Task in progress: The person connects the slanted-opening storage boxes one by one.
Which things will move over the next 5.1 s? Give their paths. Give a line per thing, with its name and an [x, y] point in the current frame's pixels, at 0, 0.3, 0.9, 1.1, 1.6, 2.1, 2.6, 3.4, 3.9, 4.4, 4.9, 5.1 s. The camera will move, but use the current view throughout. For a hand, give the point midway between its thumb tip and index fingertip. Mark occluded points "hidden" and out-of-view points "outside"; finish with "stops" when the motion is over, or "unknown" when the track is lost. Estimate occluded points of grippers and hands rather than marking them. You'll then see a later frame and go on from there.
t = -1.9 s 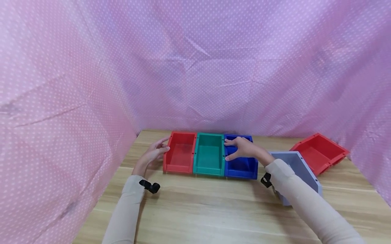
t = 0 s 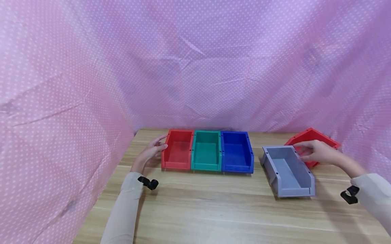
gray storage box: [288, 171] [289, 172] [288, 173] [288, 173] [285, 168] [278, 160] [277, 149] [273, 146] [269, 145] [266, 145] [266, 148] [268, 148]
right hand: [298, 155] [300, 158] [299, 156] [298, 156] [295, 151] [292, 146] [291, 135] [285, 130] [284, 130] [282, 132] stops

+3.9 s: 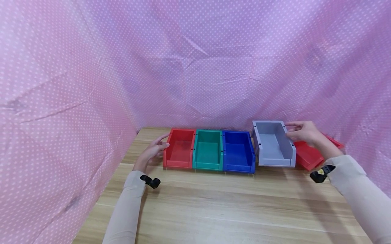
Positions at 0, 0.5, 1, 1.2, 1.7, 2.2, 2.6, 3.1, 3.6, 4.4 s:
right hand: [286, 130] [284, 132] [283, 134] [283, 134] [283, 134] [283, 135] [281, 129] [263, 133] [257, 137] [256, 139]

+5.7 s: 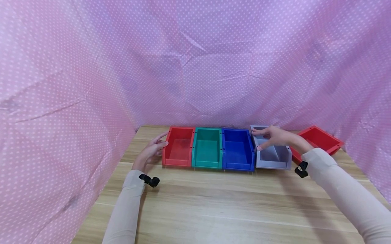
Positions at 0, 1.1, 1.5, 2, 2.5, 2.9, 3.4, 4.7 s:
gray storage box: [271, 149] [269, 153] [269, 153] [269, 153] [269, 153] [268, 153] [263, 151] [262, 151]
right hand: [254, 142] [252, 146] [252, 146] [252, 146] [251, 146] [251, 146] [263, 138] [336, 148]

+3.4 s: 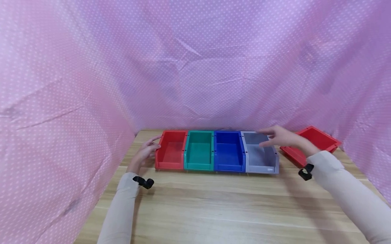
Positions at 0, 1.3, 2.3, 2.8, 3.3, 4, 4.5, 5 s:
red storage box: [311, 145] [309, 147] hidden hidden [304, 141] [297, 133] [295, 140] [297, 143]
right hand: [259, 139] [332, 148] unknown

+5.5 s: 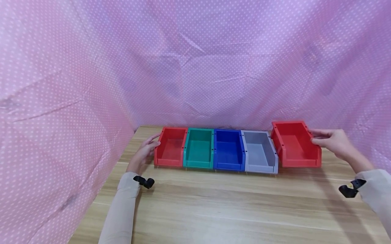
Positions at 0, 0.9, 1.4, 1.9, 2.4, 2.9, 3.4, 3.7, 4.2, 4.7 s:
red storage box: [296, 144] [295, 146] [295, 146] [295, 147] [295, 147] [295, 148] [296, 147] [295, 148] [293, 150] [292, 152]
right hand: [310, 137] [309, 140] [307, 134] [289, 137] [282, 141] [281, 142] [280, 142] [280, 143] [278, 144] [276, 146]

